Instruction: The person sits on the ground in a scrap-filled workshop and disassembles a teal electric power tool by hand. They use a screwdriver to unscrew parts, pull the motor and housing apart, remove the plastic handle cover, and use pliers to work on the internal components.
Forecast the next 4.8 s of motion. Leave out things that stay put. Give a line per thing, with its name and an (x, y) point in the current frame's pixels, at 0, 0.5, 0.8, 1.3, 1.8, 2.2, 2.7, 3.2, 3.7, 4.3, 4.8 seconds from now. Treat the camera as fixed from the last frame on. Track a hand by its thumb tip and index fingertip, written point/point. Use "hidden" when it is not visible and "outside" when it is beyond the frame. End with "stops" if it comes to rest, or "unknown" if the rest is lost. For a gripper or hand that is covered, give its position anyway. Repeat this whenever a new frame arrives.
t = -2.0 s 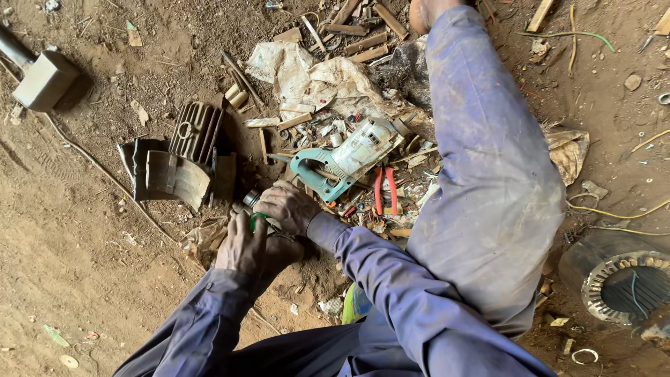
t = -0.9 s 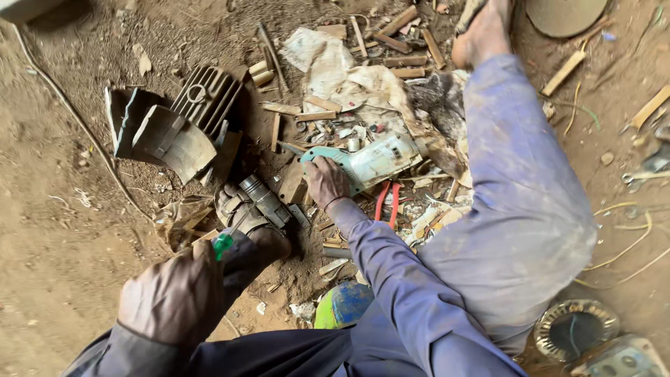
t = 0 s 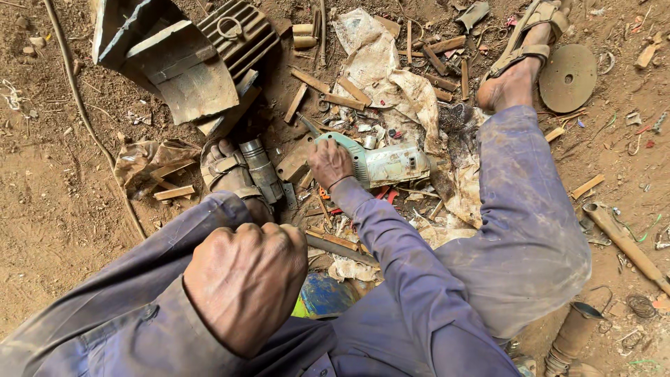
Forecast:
teal and white power tool: (375, 164) (374, 170) (375, 169) (376, 167) (377, 170) (377, 170) (371, 165) (374, 164) (376, 162) (390, 154) (383, 150)
green-handled screwdriver: hidden hidden hidden hidden hidden (310, 213) (316, 155) (315, 154) hidden hidden hidden
left hand: (285, 263)/(280, 236) (283, 268)/(276, 249) (284, 261)/(277, 248) (291, 255)/(283, 246) (299, 244)/(294, 222) (300, 213)/(289, 207) (293, 186)/(302, 155) (292, 180)/(294, 161) (306, 158)/(314, 137) (297, 141)/(288, 147) (306, 157)/(299, 161)
right hand: (315, 148)/(316, 149) (315, 153)/(317, 151) (313, 153)/(314, 152) (315, 148)/(315, 145) (306, 158)/(300, 163) (408, 149)/(427, 142) (407, 147)/(442, 165) (408, 148)/(444, 164) (407, 146)/(442, 162) (433, 109)/(477, 122) (431, 117)/(473, 125)

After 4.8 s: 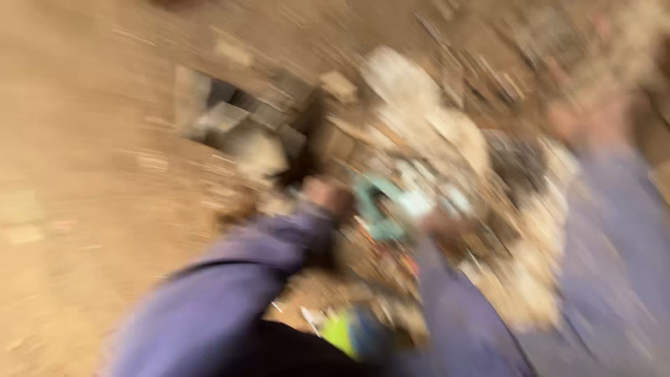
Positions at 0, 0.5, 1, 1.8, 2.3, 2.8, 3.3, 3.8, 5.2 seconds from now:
teal and white power tool: (403, 206) (408, 215) (413, 209) (412, 209) (414, 209) (414, 208) (412, 207) (411, 206) (428, 207)
left hand: (342, 203)/(336, 206) (348, 208)/(346, 204) (329, 198)/(331, 191) (341, 206)/(325, 200) (322, 218)/(320, 193) (329, 194)/(328, 187) (319, 204)/(313, 200) (326, 201)/(326, 194) (359, 167)/(352, 156)
right hand: (472, 163)/(529, 171) (471, 178)/(519, 194) (442, 189)/(486, 200) (442, 189)/(485, 200) (442, 189)/(484, 200) (439, 186)/(482, 200) (440, 188)/(483, 199) (439, 187)/(481, 198) (347, 175)/(348, 168)

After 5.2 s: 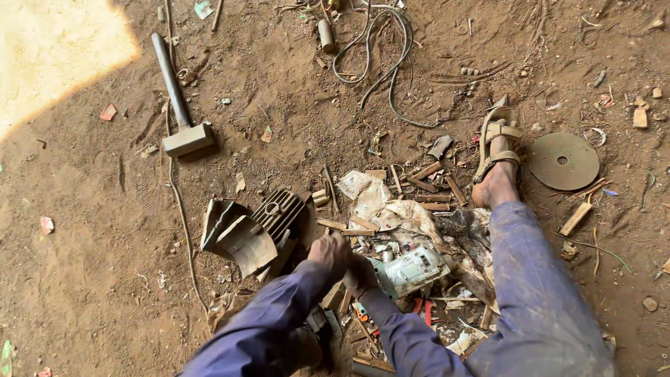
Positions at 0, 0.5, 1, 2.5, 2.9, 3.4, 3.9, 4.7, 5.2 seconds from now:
teal and white power tool: (403, 274) (382, 279) stops
left hand: (342, 255)/(336, 248) (321, 271)/(314, 275) (314, 264)/(321, 258) (318, 265)/(317, 265) (326, 266)/(320, 262) (322, 268)/(318, 268) (313, 272)/(315, 264) (332, 254)/(328, 255) (324, 258)/(323, 256)
right hand: (333, 261)/(334, 256) (397, 263)/(407, 249) (396, 269)/(401, 255) (394, 275)/(398, 258) stops

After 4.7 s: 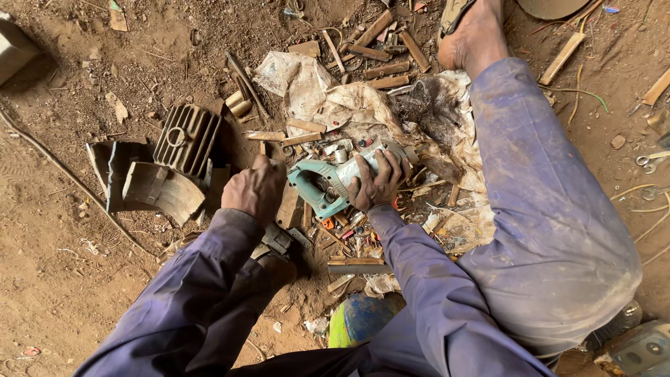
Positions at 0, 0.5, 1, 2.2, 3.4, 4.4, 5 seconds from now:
teal and white power tool: (343, 180) (342, 181) (343, 181) (343, 180) (348, 182) (359, 174) (358, 174)
left hand: (276, 171)/(273, 172) (268, 178)/(266, 175) (270, 181)/(267, 179) (257, 187)/(258, 176) (267, 170)/(275, 142) (199, 122)/(207, 147) (208, 125)/(215, 152)
right hand: (355, 177)/(357, 156) (355, 176)/(358, 156) (354, 176)/(357, 156) (357, 172)/(360, 153) (339, 180)/(339, 171) (309, 153)/(319, 155) (309, 151)/(313, 156)

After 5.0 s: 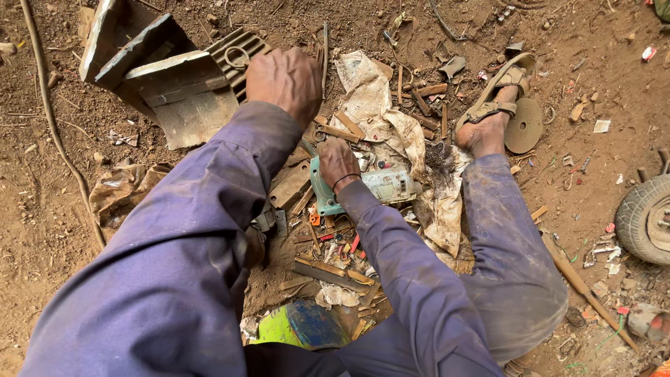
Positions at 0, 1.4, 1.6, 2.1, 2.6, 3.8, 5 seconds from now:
teal and white power tool: (361, 186) (361, 189) (356, 186) (355, 183) (349, 185) (349, 183) (349, 199)
green-handled screwdriver: hidden (357, 174) (352, 178) (342, 188) (333, 196) (315, 188) (321, 203)
left hand: (308, 70)/(293, 96) (352, 164)/(349, 170) (354, 192)/(354, 182) (353, 200)/(337, 207) (319, 208)/(307, 210) (296, 214)/(295, 203) (320, 211)/(320, 206)
right hand: (327, 145)/(327, 151) (361, 213)/(360, 168) (360, 211)/(360, 165) (365, 193)/(358, 167) (361, 189)/(351, 166) (362, 185)/(352, 163) (356, 190)/(347, 175)

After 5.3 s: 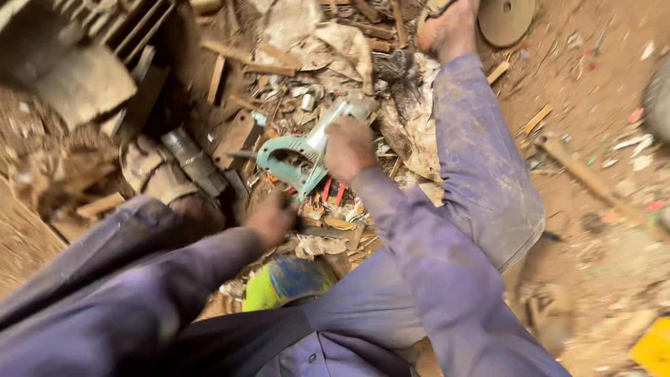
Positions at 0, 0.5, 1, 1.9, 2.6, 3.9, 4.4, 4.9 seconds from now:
teal and white power tool: (314, 149) (322, 145) (331, 144) (355, 149) (348, 147) (348, 143) stops
green-handled screwdriver: (295, 200) (372, 185) (393, 181) (408, 177) (370, 182) (368, 170) (365, 168) (377, 163)
left hand: (299, 201)/(292, 201) (283, 151)/(279, 138) (299, 154)/(289, 149) (333, 181)/(322, 178) (317, 165)/(311, 168) (318, 152)/(312, 155) (317, 148)/(312, 153) (324, 146)/(324, 153)
right hand: (329, 149)/(328, 131) (364, 191)/(361, 188) (389, 192)/(382, 183) (405, 193)/(402, 178) (376, 189)/(375, 175) (373, 172)/(372, 167) (376, 177)/(374, 167) (383, 171)/(386, 166)

